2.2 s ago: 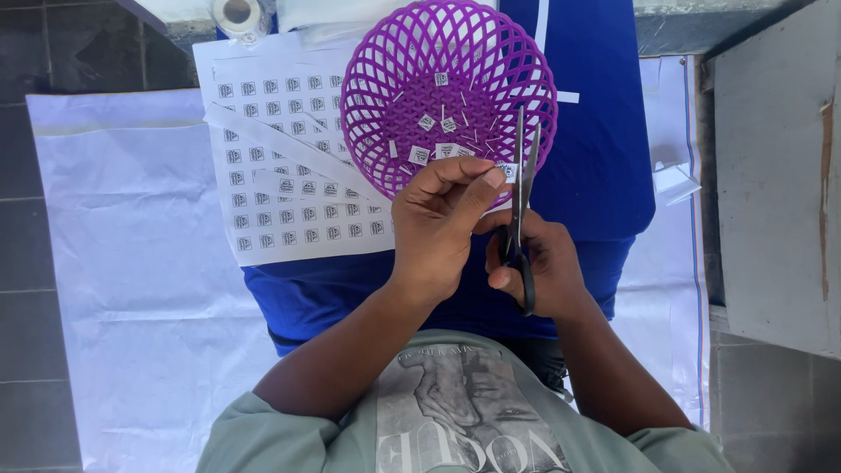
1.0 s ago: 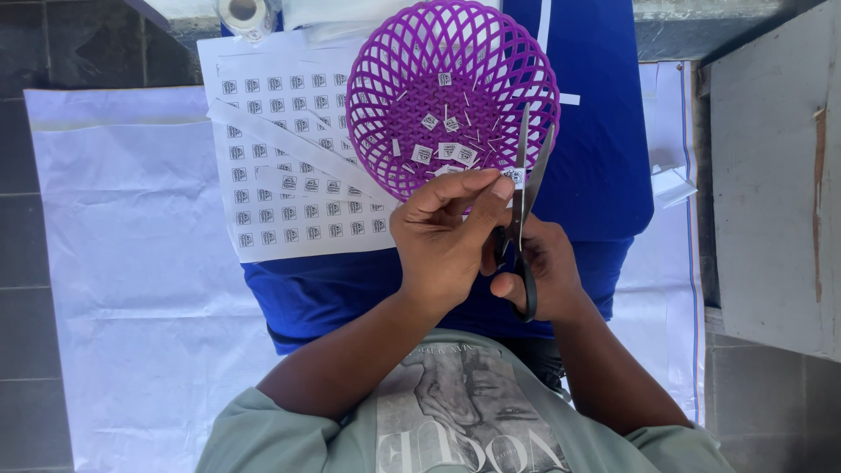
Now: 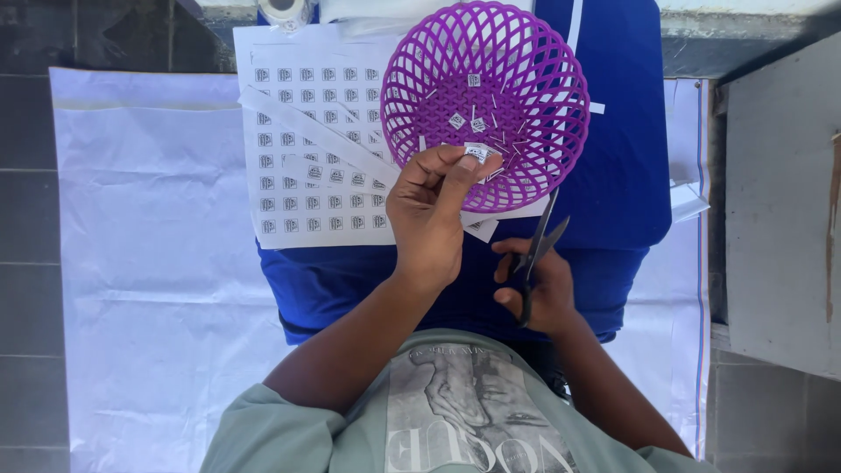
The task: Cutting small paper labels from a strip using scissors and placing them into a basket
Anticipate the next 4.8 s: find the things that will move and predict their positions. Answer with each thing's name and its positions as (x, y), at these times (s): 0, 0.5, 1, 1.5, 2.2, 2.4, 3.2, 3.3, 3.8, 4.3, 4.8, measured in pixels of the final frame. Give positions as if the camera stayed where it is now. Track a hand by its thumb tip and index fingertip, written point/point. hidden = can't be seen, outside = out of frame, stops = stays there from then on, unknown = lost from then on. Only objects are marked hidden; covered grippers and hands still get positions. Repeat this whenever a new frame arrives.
black-handled scissors: (532, 258) (487, 307) (494, 303) (561, 261) (547, 232) (544, 238) (556, 245) (556, 246) (558, 249) stops
small printed paper label: (476, 154) (487, 96) (502, 136) (532, 168) (525, 182) (529, 193) (555, 208) (555, 209) (557, 215) stops
left hand: (473, 163)/(467, 151) (479, 108)/(479, 98) (491, 140)/(502, 97) (527, 176)/(521, 162) (523, 192)/(514, 176) (534, 204)/(520, 185) (547, 221)/(530, 202) (550, 224)/(533, 202) (554, 231)/(540, 206) stops
right hand: (492, 298)/(496, 250) (465, 324)/(469, 291) (469, 316)/(473, 285) (515, 290)/(512, 249) (500, 289)/(499, 237) (502, 307)/(496, 239) (516, 325)/(506, 258) (515, 325)/(508, 258) (516, 327)/(510, 268) (521, 327)/(513, 268) (520, 336)/(511, 269)

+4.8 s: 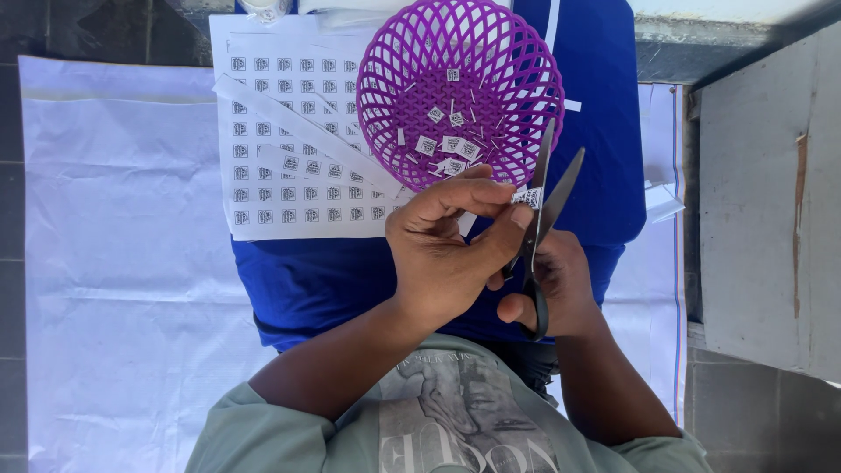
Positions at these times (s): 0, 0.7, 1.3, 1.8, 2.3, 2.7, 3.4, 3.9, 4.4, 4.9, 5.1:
left hand: (523, 212)/(510, 187) (529, 216)/(511, 194) (531, 219)/(514, 200) (528, 220)/(507, 203) (531, 222)/(509, 207) (529, 220)/(508, 206) (524, 212)/(506, 199) stops
right hand: (491, 321)/(483, 256) (492, 324)/(483, 257) (494, 325)/(489, 254) (507, 323)/(480, 250) (505, 321)/(484, 257) (506, 320)/(482, 254) (502, 310)/(490, 256) stops

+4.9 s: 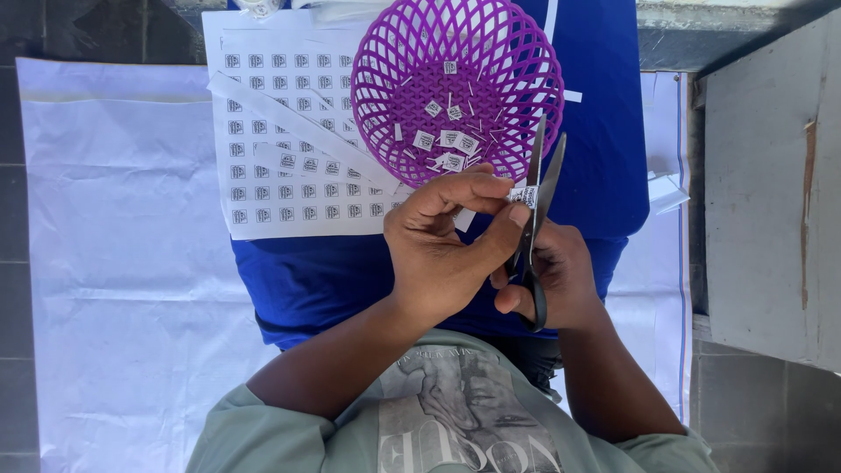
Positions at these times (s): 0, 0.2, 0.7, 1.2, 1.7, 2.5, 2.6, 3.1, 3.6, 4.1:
black-handled scissors: (530, 231) (530, 231) (531, 224) (529, 224) (526, 223) (541, 242) (538, 259) (507, 274) (499, 276) (497, 275)
small printed paper label: (523, 196) (523, 196) (513, 187) (503, 182) (505, 173) (477, 131) stops
left hand: (521, 207)/(504, 191) (520, 207)/(504, 191) (515, 199)/(498, 180) (503, 190)/(493, 177) (501, 186)/(492, 171) (438, 65)/(433, 28) (389, 67)/(386, 40) (435, 124)/(441, 122) (413, 130)/(407, 140) (411, 132)/(413, 136)
right hand: (501, 306)/(489, 253) (499, 304)/(486, 243) (501, 293)/(488, 229) (497, 290)/(486, 241) (494, 288)/(484, 237) (506, 278)/(506, 238) (501, 284)/(508, 253) (476, 280)/(485, 259) stops

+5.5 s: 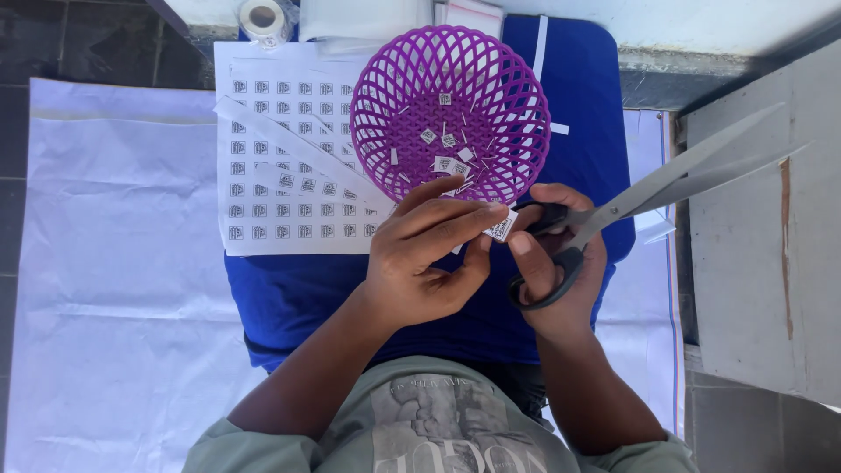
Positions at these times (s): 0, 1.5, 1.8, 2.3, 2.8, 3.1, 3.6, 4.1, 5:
black-handled scissors: (594, 221) (514, 247) (514, 246) (519, 248) (516, 247) (516, 245) (515, 245) (513, 241) (505, 262)
small printed paper label: (501, 225) (508, 201) (513, 206) (516, 211) (515, 210) (513, 207) (511, 206) (506, 204) (492, 226)
left hand: (485, 231)/(504, 213) (501, 216)/(497, 206) (507, 223)/(502, 213) (509, 221)/(505, 213) (506, 223)/(502, 218) (505, 221)/(501, 216) (505, 221)/(502, 216) (505, 217)/(499, 204) (490, 236)/(490, 227)
right hand: (516, 233)/(539, 193) (461, 314)/(476, 225) (461, 313)/(478, 229) (469, 314)/(483, 234) (469, 317)/(480, 234) (467, 314)/(478, 248) (465, 314)/(484, 259) (467, 307)/(487, 262) (490, 348)/(478, 260)

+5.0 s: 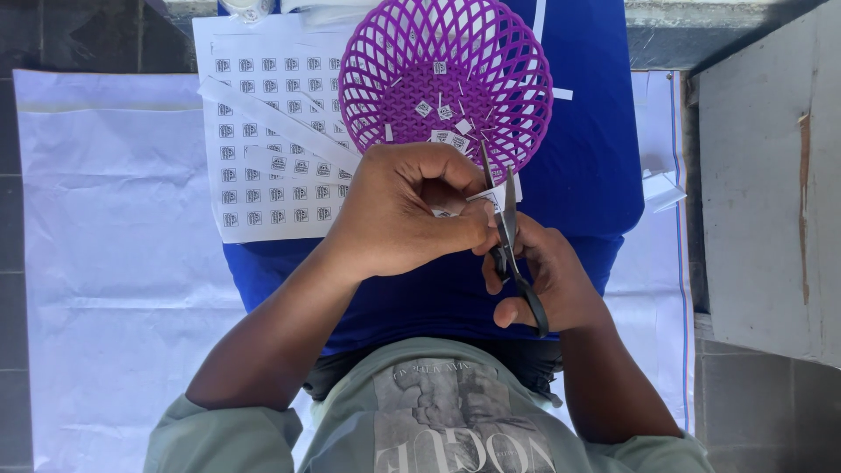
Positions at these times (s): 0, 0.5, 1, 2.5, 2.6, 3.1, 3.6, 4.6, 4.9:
black-handled scissors: (507, 239) (509, 241) (512, 243) (510, 239) (510, 240) (519, 211) (509, 200) (577, 203) (542, 205)
small printed paper label: (490, 201) (493, 207) (496, 211) (491, 211) (490, 211) (505, 167) (484, 145) (504, 212) (489, 176)
left hand: (489, 212)/(489, 202) (500, 220)/(493, 213) (501, 221)/(494, 214) (503, 223)/(477, 224) (505, 224)/(476, 226) (502, 189)/(495, 185) (484, 151)/(485, 143) (495, 216)/(495, 208) (481, 181)/(480, 177)
right hand: (494, 328)/(480, 238) (494, 331)/(479, 251) (493, 334)/(480, 248) (507, 321)/(486, 266) (504, 320)/(488, 266) (491, 271)/(493, 231) (477, 247)/(488, 217) (502, 216)/(539, 188) (481, 252)/(501, 201)

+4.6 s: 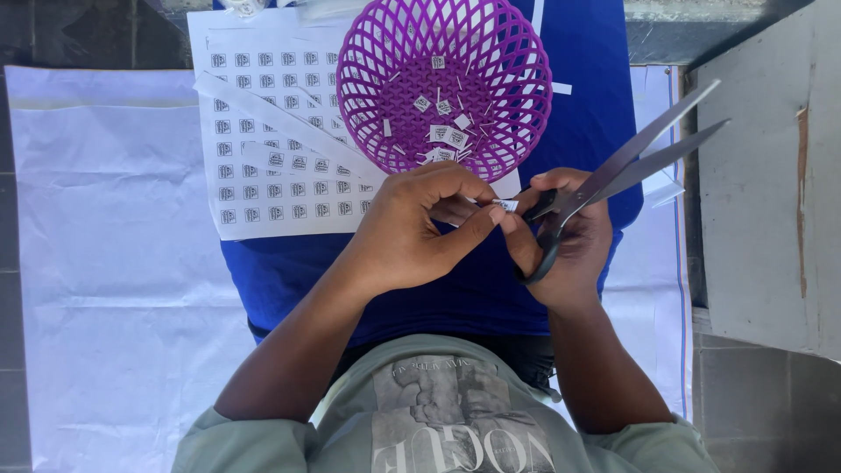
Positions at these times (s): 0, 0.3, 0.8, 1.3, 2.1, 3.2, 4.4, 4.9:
black-handled scissors: (578, 197) (543, 199) (515, 219) (519, 216) (523, 223) (518, 220) stops
small printed paper label: (505, 206) (490, 170) (509, 167) (516, 169) (514, 181) (508, 177) (504, 180) (501, 180)
left hand: (496, 210)/(496, 202) (482, 175)/(480, 171) (497, 174)/(493, 171) (504, 174)/(503, 171) (508, 186)/(503, 184) (505, 181)/(498, 179) (498, 184)/(495, 184) (494, 182)/(494, 180)
right hand: (502, 210)/(539, 182) (481, 247)/(501, 195) (466, 289)/(475, 222) (473, 282)/(482, 213) (491, 302)/(495, 235) (485, 294)/(495, 235) (487, 296)/(489, 239) (483, 287)/(489, 235)

